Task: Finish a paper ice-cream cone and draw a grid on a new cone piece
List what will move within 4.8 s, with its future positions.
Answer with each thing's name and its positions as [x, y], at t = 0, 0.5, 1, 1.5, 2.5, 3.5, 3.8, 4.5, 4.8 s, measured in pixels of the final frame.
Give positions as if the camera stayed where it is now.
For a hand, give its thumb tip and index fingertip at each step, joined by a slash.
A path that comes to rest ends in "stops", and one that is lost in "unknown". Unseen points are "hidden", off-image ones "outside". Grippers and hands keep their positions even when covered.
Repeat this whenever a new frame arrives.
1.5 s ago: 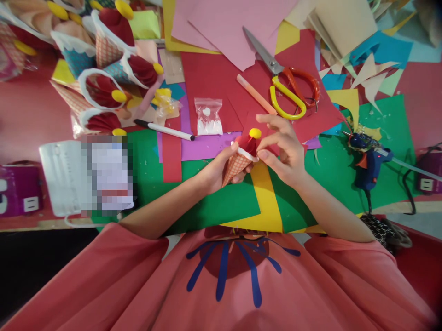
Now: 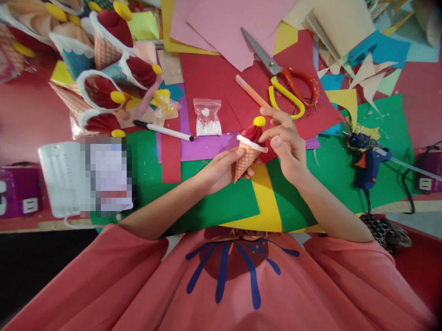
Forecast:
checkered paper ice-cream cone with red swirl and yellow ball: [249, 151] [250, 152] [248, 149] [248, 149] [247, 147] [247, 151] [243, 140] [252, 141] [243, 148]
left hand: [250, 147]/[257, 155] [252, 143]/[257, 158] [248, 138]/[257, 153] [248, 142]/[257, 155] [244, 136]/[257, 155] [247, 140]/[255, 155] [236, 129]/[250, 146] [230, 134]/[226, 131] [236, 140]/[229, 122]
right hand: [269, 140]/[257, 147] [259, 147]/[254, 150] [261, 145]/[257, 148] [271, 139]/[264, 140] [274, 138]/[265, 139] [259, 148]/[257, 145] [261, 148]/[262, 109] [246, 165]/[248, 123] [238, 168]/[241, 130]

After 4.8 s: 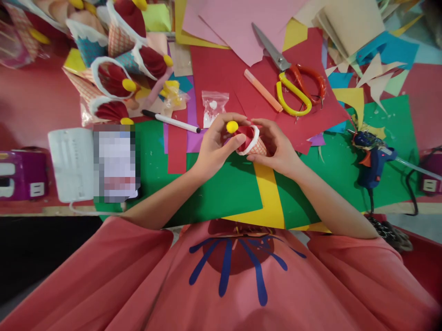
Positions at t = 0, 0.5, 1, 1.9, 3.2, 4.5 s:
checkered paper ice-cream cone with red swirl and yellow ball: [250, 141] [255, 145] [254, 150] [254, 147] [248, 145] [249, 144]
left hand: [244, 131]/[237, 113] [247, 138]/[244, 127] [248, 145]/[249, 133] [250, 151]/[252, 132] [248, 148]/[247, 120] [251, 148]/[252, 132]
right hand: [244, 160]/[248, 124] [258, 141]/[244, 134] [259, 139]/[243, 139] [255, 143]/[247, 139] [253, 139]/[248, 135] [245, 148]/[248, 137]

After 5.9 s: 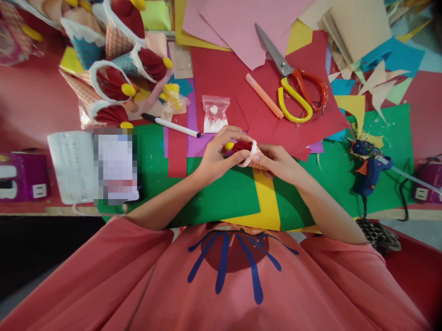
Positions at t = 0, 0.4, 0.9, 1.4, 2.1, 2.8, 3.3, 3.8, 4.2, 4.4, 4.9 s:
checkered paper ice-cream cone with red swirl and yellow ball: [250, 155] [250, 157] [250, 157] [250, 157] [244, 143] [245, 144] [245, 142] [243, 142] [243, 144] stops
left hand: [251, 153]/[252, 142] [251, 154]/[253, 145] [252, 154]/[252, 145] [251, 153]/[252, 146] [246, 152]/[243, 122] [250, 153]/[251, 129] [247, 152]/[249, 125] [237, 142]/[239, 109] [237, 140]/[239, 117] [237, 139]/[239, 117] [238, 139]/[241, 122]
right hand: [247, 153]/[248, 162] [246, 158]/[246, 165] [245, 160]/[247, 164] [244, 160]/[247, 165] [258, 165]/[250, 137] [246, 170]/[242, 137] [249, 160]/[239, 134] [254, 157]/[238, 135] [253, 159]/[238, 143] [254, 159]/[240, 144] [254, 162]/[236, 151]

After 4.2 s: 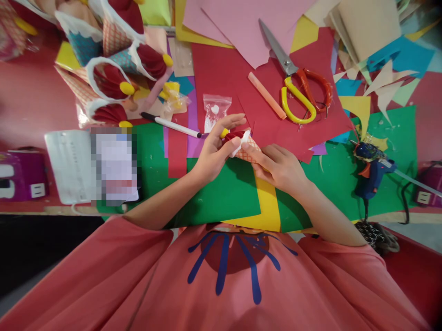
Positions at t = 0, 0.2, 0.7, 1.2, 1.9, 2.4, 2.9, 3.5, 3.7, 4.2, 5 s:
checkered paper ice-cream cone with red swirl and yellow ball: [245, 145] [245, 145] [244, 147] [250, 156] [251, 161] [251, 161] [251, 161] [250, 159] [250, 159] [249, 156] [252, 160]
left hand: [239, 141]/[241, 118] [238, 141]/[241, 118] [239, 141]/[242, 123] [248, 155]/[252, 131] [252, 154]/[256, 147] [250, 152]/[256, 148] [250, 151]/[255, 148] [249, 151]/[254, 147] [249, 150]/[254, 146] [245, 146]/[248, 123] [252, 156]/[252, 135]
right hand: [255, 160]/[240, 144] [255, 160]/[241, 146] [256, 163]/[238, 153] [251, 152]/[253, 140] [248, 150]/[243, 144] [245, 151]/[243, 146] [245, 151]/[244, 145] [246, 153]/[244, 143] [248, 154]/[244, 143] [247, 158]/[245, 134] [248, 151]/[244, 158]

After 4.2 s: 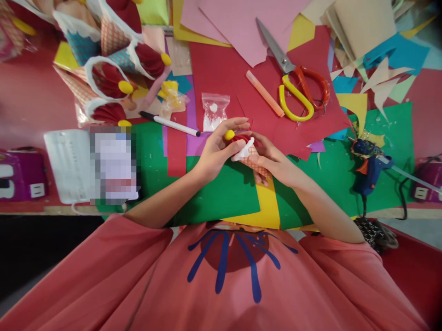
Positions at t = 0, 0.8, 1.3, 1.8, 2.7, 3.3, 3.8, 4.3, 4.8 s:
left hand: [244, 143]/[246, 121] [251, 153]/[251, 132] [250, 151]/[250, 138] [249, 150]/[249, 138] [249, 153]/[249, 132] [249, 154]/[251, 139] [249, 154]/[250, 140] [248, 153]/[250, 139] [247, 148]/[249, 139]
right hand: [246, 156]/[243, 132] [246, 148]/[243, 155] [244, 150]/[241, 153] [245, 152]/[239, 149] [248, 155]/[241, 139] [246, 153]/[243, 144] [246, 153]/[244, 144] [246, 154]/[245, 141] [244, 158]/[244, 139]

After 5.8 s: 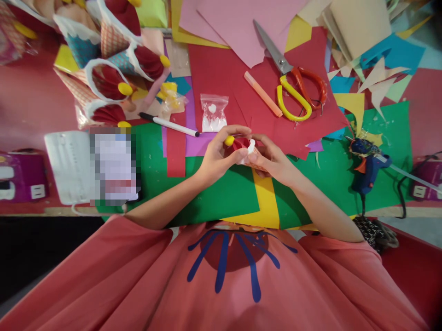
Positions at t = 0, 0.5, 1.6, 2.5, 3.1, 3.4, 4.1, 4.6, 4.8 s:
left hand: [247, 153]/[248, 131] [247, 151]/[249, 134] [242, 148]/[244, 129] [245, 151]/[247, 132] [243, 152]/[248, 133] [245, 151]/[242, 124] [245, 149]/[245, 131] stops

